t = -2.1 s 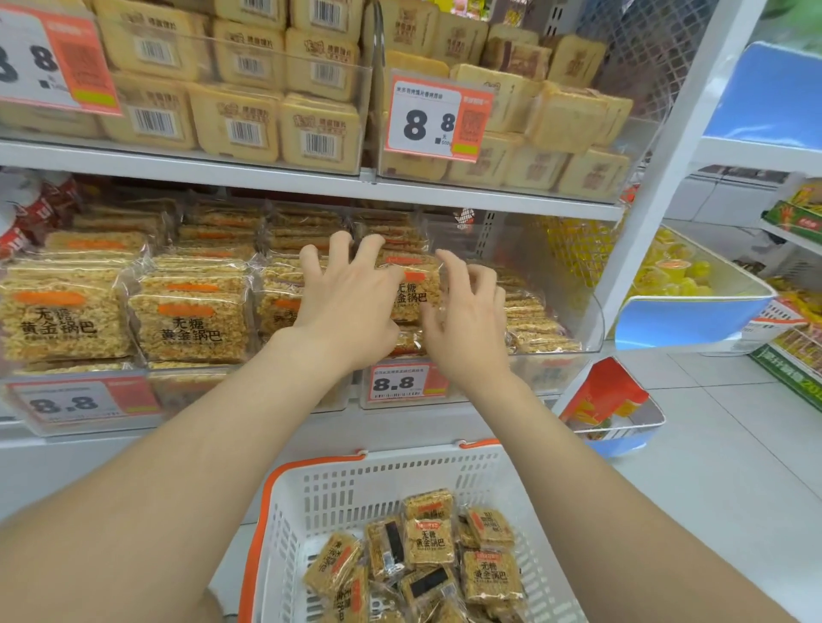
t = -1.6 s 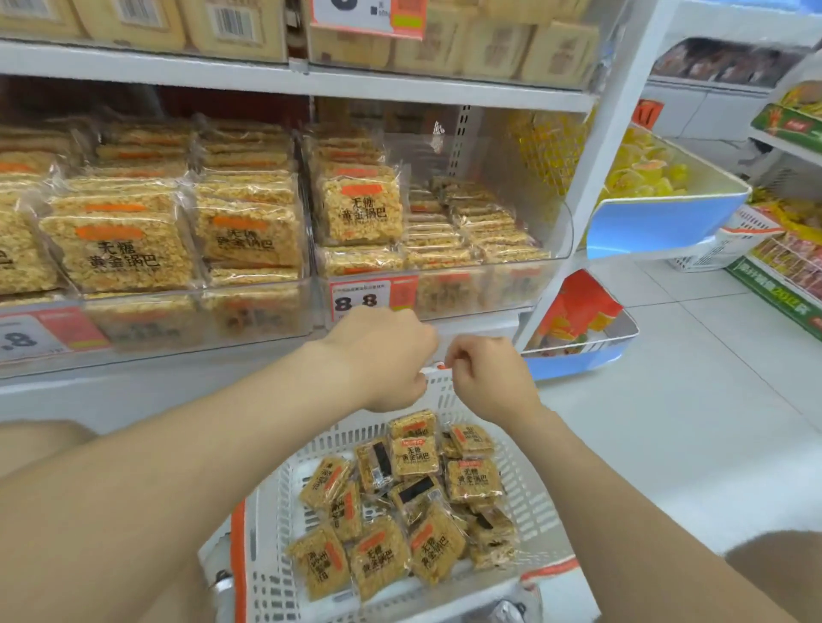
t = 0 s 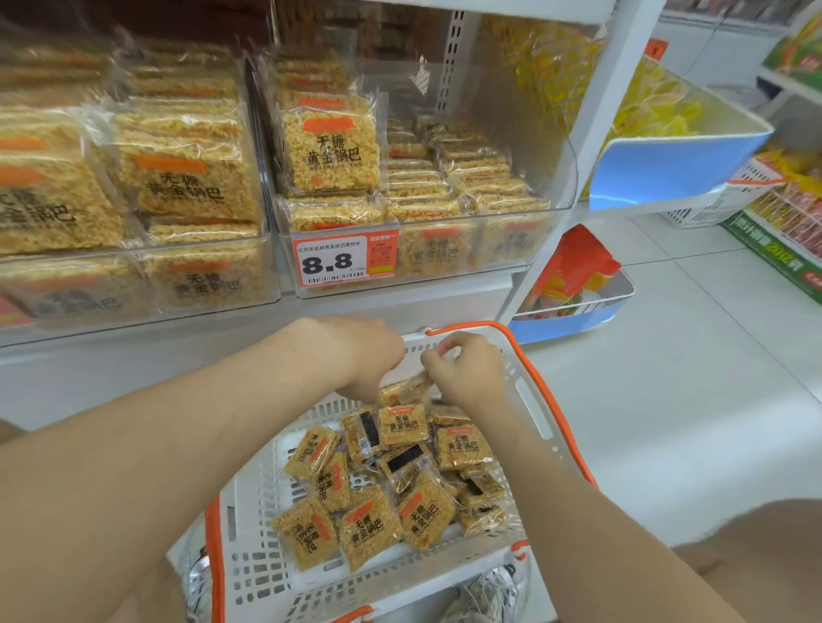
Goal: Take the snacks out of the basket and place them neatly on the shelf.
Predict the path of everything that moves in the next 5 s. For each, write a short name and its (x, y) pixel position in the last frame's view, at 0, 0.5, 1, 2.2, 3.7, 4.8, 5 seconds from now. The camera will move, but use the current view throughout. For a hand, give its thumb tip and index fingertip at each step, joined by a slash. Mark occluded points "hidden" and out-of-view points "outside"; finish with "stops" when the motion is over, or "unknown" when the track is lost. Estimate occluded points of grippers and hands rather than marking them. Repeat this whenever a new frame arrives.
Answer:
clear packet of golden rice crackers: (408, 389) (388, 336) (375, 202) (328, 160) (338, 137) stops
clear packet of golden rice crackers: (307, 532) (307, 532) (307, 532) hidden (292, 475) (363, 204) (345, 151)
left hand: (388, 395)/(379, 370) (380, 318)/(349, 319) (337, 187)/(338, 168) (301, 198)/(293, 178) (291, 368)/(309, 368) (326, 173)/(337, 136) (254, 119)/(276, 67)
right hand: (430, 356)/(434, 359) (428, 285)/(404, 295) (405, 192)/(415, 199) (351, 148)/(348, 103) (322, 489)/(301, 470) (405, 186)/(424, 140) (395, 140)/(409, 104)

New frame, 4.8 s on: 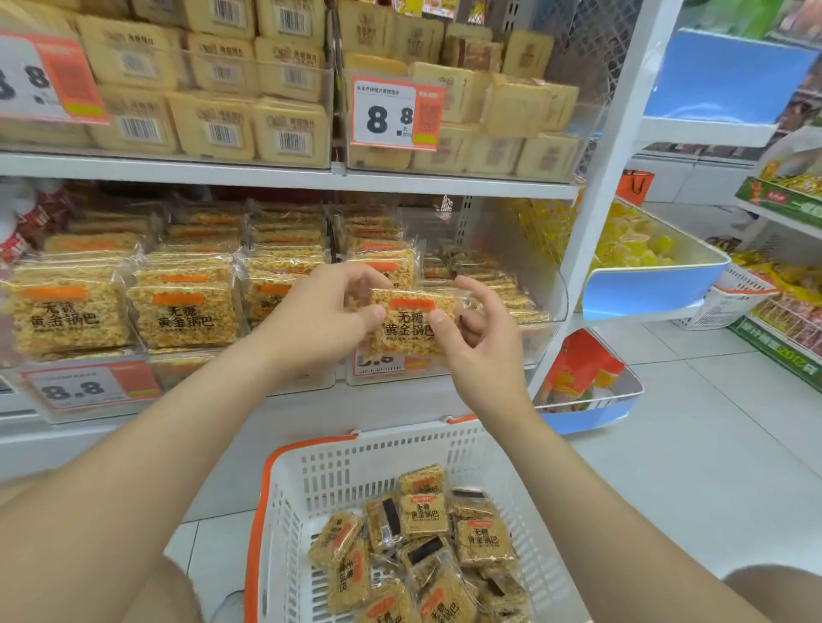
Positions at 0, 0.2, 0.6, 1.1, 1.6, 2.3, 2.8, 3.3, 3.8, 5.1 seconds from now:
clear packet of golden rice crackers: (411, 324) (400, 290) (389, 279) (391, 291) stops
clear packet of golden rice crackers: (447, 601) (447, 601) (447, 601) (447, 601) (447, 601) (447, 601) (447, 601) (447, 600) (425, 441) (459, 256)
left hand: (387, 303)/(395, 279) (345, 271)/(362, 241) (344, 282)/(364, 235) (366, 289)/(367, 263) (406, 289)/(408, 278) (407, 510)/(398, 516) (416, 490)/(410, 496) (417, 477)/(409, 474) (411, 442)/(406, 391) (434, 281)/(407, 242)
right hand: (439, 311)/(451, 281) (432, 281)/(442, 260) (403, 266)/(416, 245) (400, 287)/(418, 268) (458, 305)/(442, 307) (488, 514)/(482, 504) (462, 596)/(435, 562) (446, 573)/(443, 569) (441, 414)/(432, 405) (479, 257)/(464, 237)

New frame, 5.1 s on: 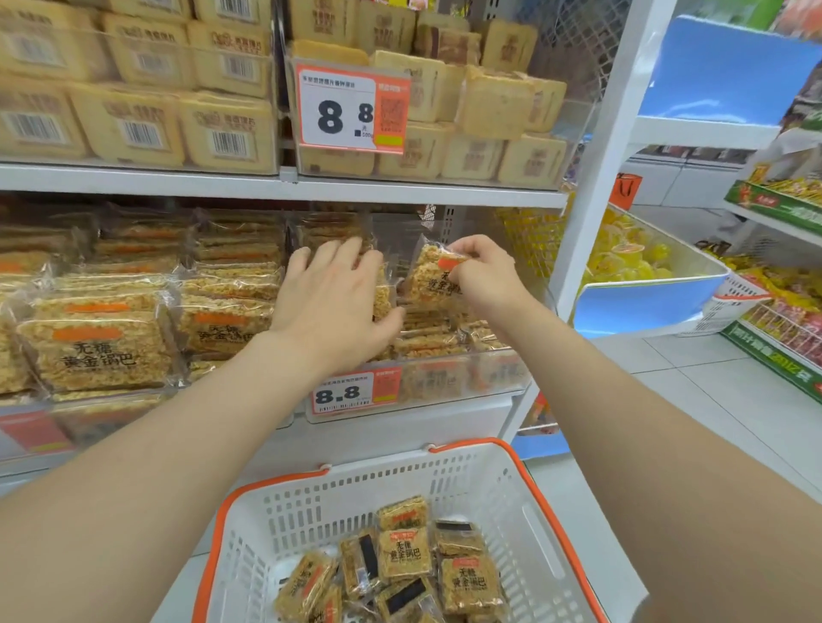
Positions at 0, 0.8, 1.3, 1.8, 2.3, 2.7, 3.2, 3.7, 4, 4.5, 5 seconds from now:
clear packet of golden rice crackers: (434, 274) (398, 241) (399, 240) (395, 237) (395, 237) (395, 237) (395, 237) (395, 237) (395, 237) (395, 237) hidden
clear packet of golden rice crackers: outside outside outside outside outside outside outside (448, 491) (416, 376) (457, 276) (406, 242)
left hand: (403, 304)/(374, 258) (418, 301)/(359, 263) (419, 314)/(361, 262) (422, 341)/(407, 335) (419, 576)/(411, 586) outside/(447, 602) outside (476, 468)/(459, 425) (432, 319)/(438, 309) (407, 304)/(381, 272) (405, 315)/(375, 272)
right hand: (457, 274)/(440, 251) (413, 238)/(417, 227) (404, 259)/(384, 231) (446, 286)/(431, 298) (480, 510)/(473, 510) (437, 504)/(423, 497) (453, 493)/(429, 490) (462, 473)/(460, 427) (453, 381)/(452, 364) (479, 292)/(484, 289) (437, 251)/(458, 217)

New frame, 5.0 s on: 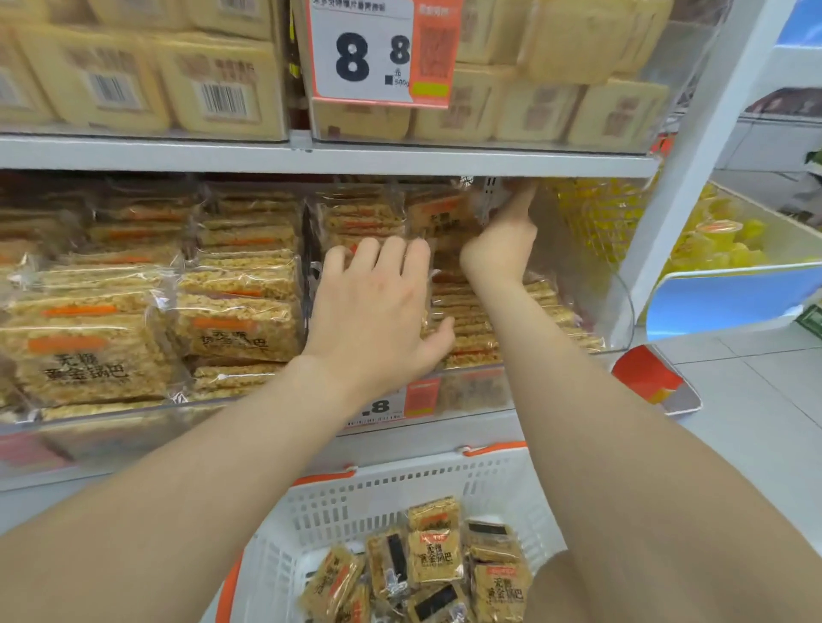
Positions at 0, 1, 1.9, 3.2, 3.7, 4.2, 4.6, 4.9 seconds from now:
clear packet of golden rice crackers: (433, 515) (433, 515) (433, 515) (433, 515) (452, 519) (502, 496) (485, 407) (492, 353)
left hand: (445, 316)/(407, 262) (448, 325)/(411, 259) (454, 378)/(446, 368) (413, 566)/(440, 513) (419, 531)/(437, 502) (495, 465)/(510, 471) (474, 368)/(480, 368) (457, 311)/(475, 309)
right hand: (480, 233)/(507, 191) (464, 264)/(475, 203) (488, 328)/(486, 302) (481, 467)/(484, 477) (489, 466)/(489, 474) (537, 476)/(539, 476) (507, 407)/(496, 373) (504, 324)/(521, 284)

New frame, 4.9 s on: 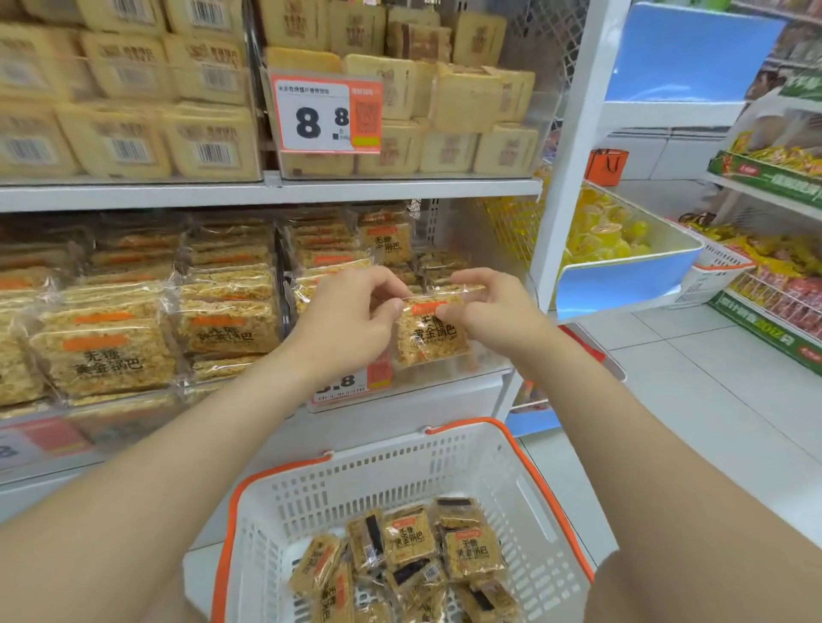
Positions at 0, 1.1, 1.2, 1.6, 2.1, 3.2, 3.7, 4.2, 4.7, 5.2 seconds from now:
clear packet of golden rice crackers: (430, 330) (392, 249) (393, 248) (391, 244) (391, 244) (391, 244) (391, 244) (391, 244) hidden hidden
clear packet of golden rice crackers: (473, 551) (473, 551) (473, 551) (473, 551) (473, 551) (433, 528) (414, 399) (428, 269) (397, 248) (393, 249)
left hand: (399, 298)/(412, 296) (404, 317)/(352, 263) (403, 318)/(352, 265) (403, 318)/(399, 286) (411, 488)/(394, 490) (412, 458)/(414, 459) (417, 379)/(398, 382) (382, 258)/(366, 248) (390, 309)/(345, 267) (403, 320)/(344, 257)
right hand: (437, 307)/(450, 278) (406, 269)/(410, 251) (412, 271)/(413, 254) (442, 289)/(423, 287) (486, 447)/(484, 453) (430, 571)/(440, 518) (406, 404)/(434, 362) (426, 254)/(434, 254) (404, 245)/(404, 237) (409, 269)/(407, 212)

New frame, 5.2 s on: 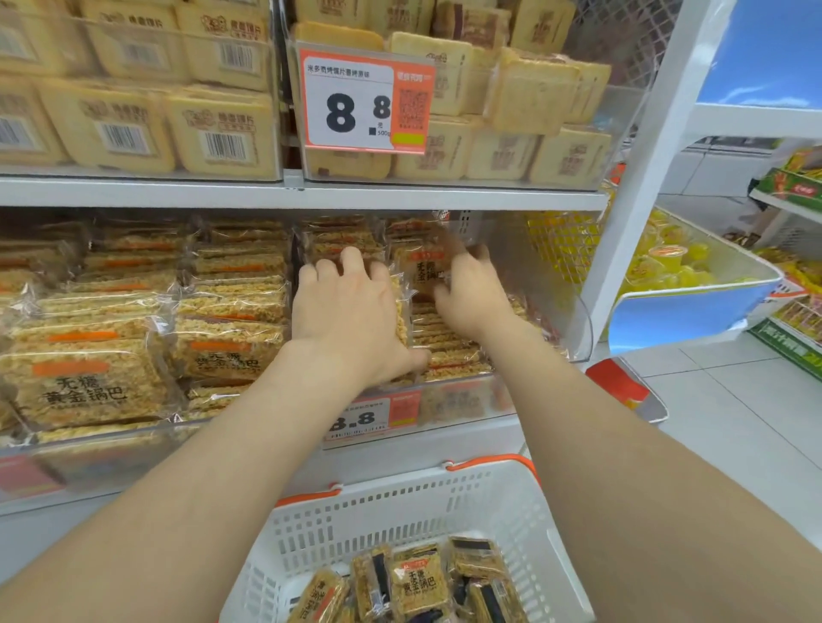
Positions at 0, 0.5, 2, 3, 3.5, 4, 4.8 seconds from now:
clear packet of golden rice crackers: hidden hidden outside (441, 431) (489, 325) (439, 286) (426, 275)
left hand: (437, 352)/(371, 272) (432, 351)/(404, 298) (403, 558)/(422, 557) (422, 396)/(402, 410) (407, 329)/(389, 308) (416, 349)/(377, 269) (415, 346)/(382, 290)
right hand: (441, 287)/(443, 223) (475, 320)/(468, 309) outside/(467, 618) (473, 415)/(479, 394) (513, 337)/(517, 304) (460, 282)/(453, 261) (432, 280)/(489, 237)

